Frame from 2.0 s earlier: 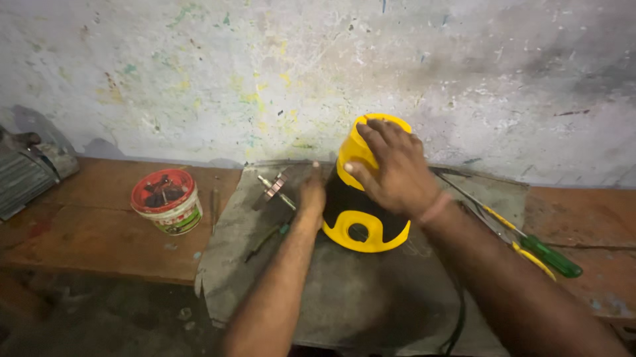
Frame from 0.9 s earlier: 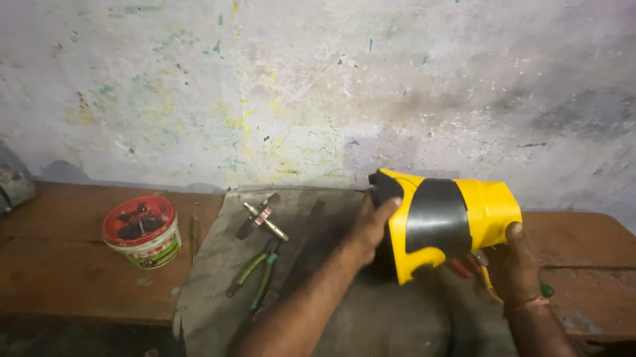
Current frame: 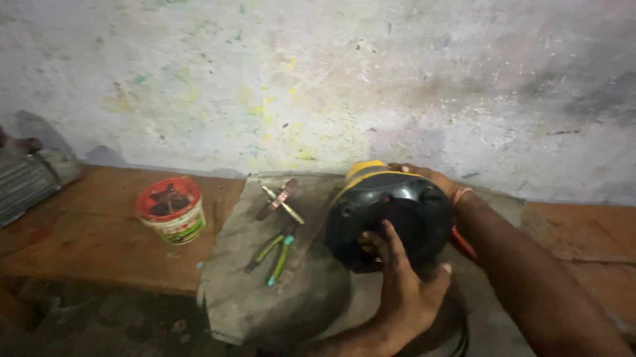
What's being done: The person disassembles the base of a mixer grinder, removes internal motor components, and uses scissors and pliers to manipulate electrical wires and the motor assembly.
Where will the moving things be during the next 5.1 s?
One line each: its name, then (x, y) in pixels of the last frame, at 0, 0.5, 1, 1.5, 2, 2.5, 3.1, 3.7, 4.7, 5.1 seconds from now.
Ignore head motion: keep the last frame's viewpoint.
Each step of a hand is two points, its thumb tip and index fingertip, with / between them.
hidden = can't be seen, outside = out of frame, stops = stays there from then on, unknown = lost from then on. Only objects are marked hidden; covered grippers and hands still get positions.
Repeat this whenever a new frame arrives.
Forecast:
yellow and black mixer grinder housing: (376, 177) (379, 173) (373, 170) (393, 173) (401, 172) (398, 174) (404, 181) (389, 196) stops
black vented base cover: (388, 222) (390, 223) (394, 217) (400, 218) (403, 220) (415, 221) (414, 230) (419, 231) (464, 244) (465, 259)
left hand: (448, 270)/(382, 225) (361, 241)/(321, 206) (372, 228)/(335, 200) (399, 157)/(384, 170) (394, 153)/(395, 158) (381, 228)/(374, 208) (371, 248)/(369, 245) (381, 259)/(377, 255) (460, 294)/(458, 282) (397, 196)/(396, 188)
right hand: (401, 168)/(385, 170) (456, 235)/(439, 211) (424, 230)/(437, 209) (433, 231)/(444, 213) (432, 234)/(455, 211) (436, 233)/(457, 213) (445, 251)/(457, 228) (463, 236)/(467, 222) (478, 269)/(474, 248) (479, 266)/(480, 243)

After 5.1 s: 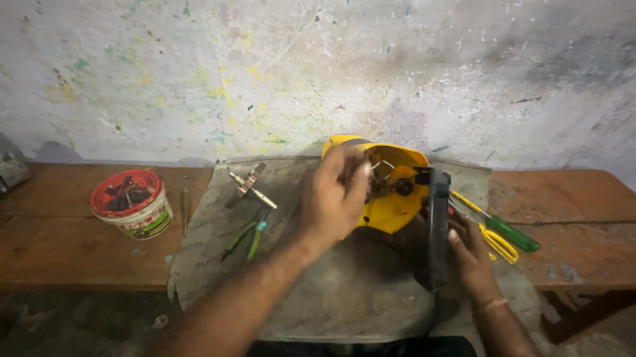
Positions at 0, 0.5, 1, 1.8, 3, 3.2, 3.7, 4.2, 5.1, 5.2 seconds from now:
yellow and black mixer grinder housing: (386, 183) (377, 197) (396, 169) (352, 173) (349, 171) (346, 168) (346, 169) (343, 173) (356, 173) (355, 172)
black vented base cover: (438, 228) (421, 232) (407, 237) (392, 244) (386, 243) (376, 244) (387, 237) (414, 218) (389, 248) (389, 245)
left hand: (365, 169)/(363, 161) (436, 158)/(430, 143) (414, 155)/(411, 150) (319, 186)/(312, 177) (314, 203)/(290, 190) (310, 175)/(301, 182) (309, 198)/(314, 201) (312, 201)/(309, 212) (319, 225)/(319, 220) (320, 227)/(318, 216)
right hand: (451, 233)/(452, 212) (442, 237)/(449, 208) (440, 235)/(450, 206) (417, 202)/(409, 182) (390, 201)/(393, 155) (382, 201)/(397, 153) (391, 192)/(396, 144) (444, 173)/(437, 157) (433, 205)/(432, 193) (444, 207)/(447, 197)

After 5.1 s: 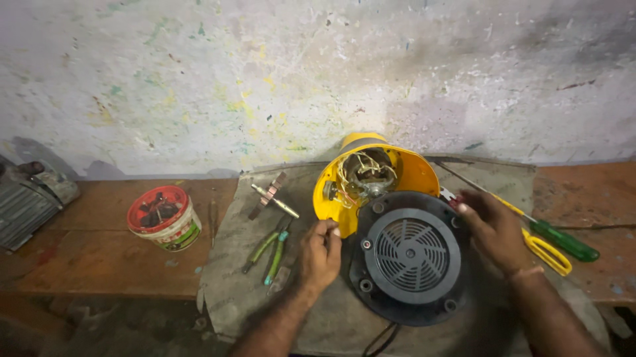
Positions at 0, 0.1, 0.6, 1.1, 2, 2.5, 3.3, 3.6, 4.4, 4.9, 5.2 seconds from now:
yellow-handled scissors: (531, 244) (531, 244) (531, 244) (531, 244) (531, 244) (531, 244) (524, 242) (490, 245) (389, 264) stops
left hand: (335, 231)/(336, 226) (335, 233)/(334, 222) (352, 240)/(347, 218) (361, 245)/(354, 222) (346, 230)/(346, 233) (342, 230)/(346, 230) (348, 227)/(347, 219) (343, 217)/(343, 217) (353, 212)/(352, 213) (354, 216)/(355, 217) (354, 217)/(354, 222)
right hand: (461, 207)/(461, 193) (474, 210)/(478, 198) (354, 255)/(358, 221) (363, 235)/(361, 230) (495, 195)/(482, 214) (520, 230)/(533, 216) (543, 255)/(547, 237) (518, 280)/(511, 239) (413, 305)/(402, 258) (416, 302)/(408, 253) (415, 303)/(409, 259)

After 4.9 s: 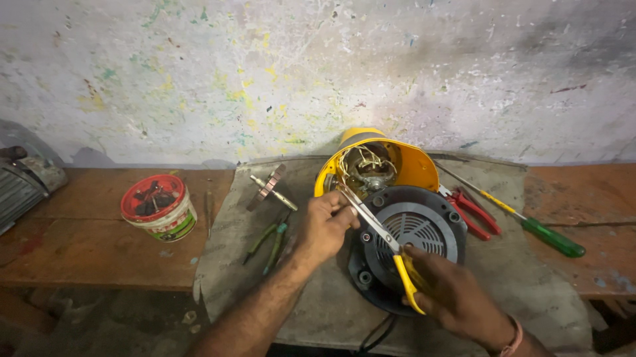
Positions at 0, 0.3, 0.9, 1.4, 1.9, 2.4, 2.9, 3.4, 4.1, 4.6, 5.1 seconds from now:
yellow-handled scissors: (399, 257) (401, 257) (410, 257) (411, 257) (409, 270) (403, 271) (405, 273) (417, 259) (421, 250) (430, 257) (439, 253)
left hand: (355, 211)/(357, 211) (355, 212)/(355, 216) (356, 215)/(357, 217) (358, 216)/(359, 218) (357, 214)/(359, 213) (359, 221)/(360, 222) (363, 219)/(369, 216) (366, 185)/(371, 187) (369, 176)/(369, 182) (374, 179)/(377, 180) (372, 183)/(378, 183)
right hand: (416, 295)/(409, 247) (414, 296)/(409, 253) (417, 301)/(415, 274) (420, 305)/(429, 292) (422, 322)/(410, 267) (415, 312)/(403, 267) (415, 311)/(406, 267) (416, 273)/(417, 235) (420, 263)/(429, 245) (420, 273)/(423, 236) (422, 284)/(416, 237)

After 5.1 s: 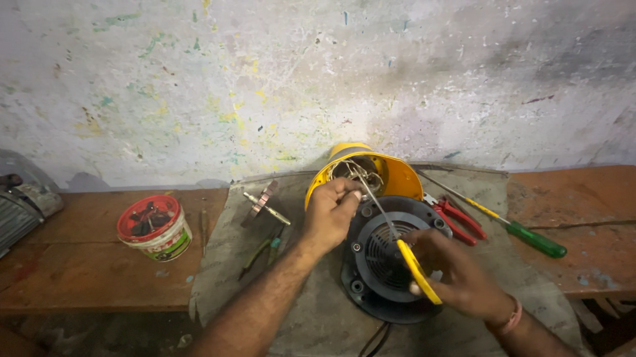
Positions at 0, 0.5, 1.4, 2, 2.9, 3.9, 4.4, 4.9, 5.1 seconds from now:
yellow-handled scissors: (400, 242) (400, 242) (403, 244) (460, 226) (400, 252) (407, 260) (405, 258) (400, 256) (405, 255)
left hand: (359, 194)/(364, 194) (359, 197)/(363, 195) (380, 201)/(360, 208) (363, 196)/(359, 189) (366, 203)/(365, 200) (377, 220)/(371, 216) (379, 218)/(355, 222) (377, 213)/(350, 219) (376, 215)/(368, 211)
right hand: (410, 288)/(403, 243) (415, 284)/(406, 243) (420, 291)/(423, 243) (448, 257)/(455, 223) (410, 297)/(400, 252) (420, 303)/(411, 262) (423, 303)/(425, 256) (413, 303)/(421, 258) (414, 300)/(415, 259)

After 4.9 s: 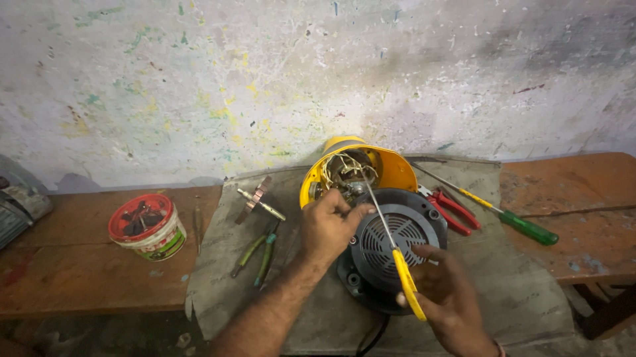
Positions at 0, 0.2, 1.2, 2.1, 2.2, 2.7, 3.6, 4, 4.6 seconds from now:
yellow-handled scissors: (396, 251) (400, 249) (397, 251) (400, 247) (404, 253) (424, 252) (485, 214) (458, 210) (458, 210)
short thin dark wire: hidden (367, 203) hidden hidden hidden hidden hidden hidden (354, 120)
left hand: (371, 208)/(344, 215) (371, 210)/(362, 206) (381, 217)/(365, 205) (387, 213)/(365, 203) (380, 205)/(375, 202) (390, 201)/(392, 200) (356, 183)/(362, 165) (356, 186)/(357, 153) (347, 129)/(352, 125)
right hand: (409, 297)/(416, 252) (410, 294)/(410, 253) (415, 296)/(409, 252) (414, 289)/(410, 248) (413, 296)/(407, 249) (430, 298)/(427, 245) (481, 219)/(492, 222) (393, 204)/(386, 172) (362, 121)/(361, 118)

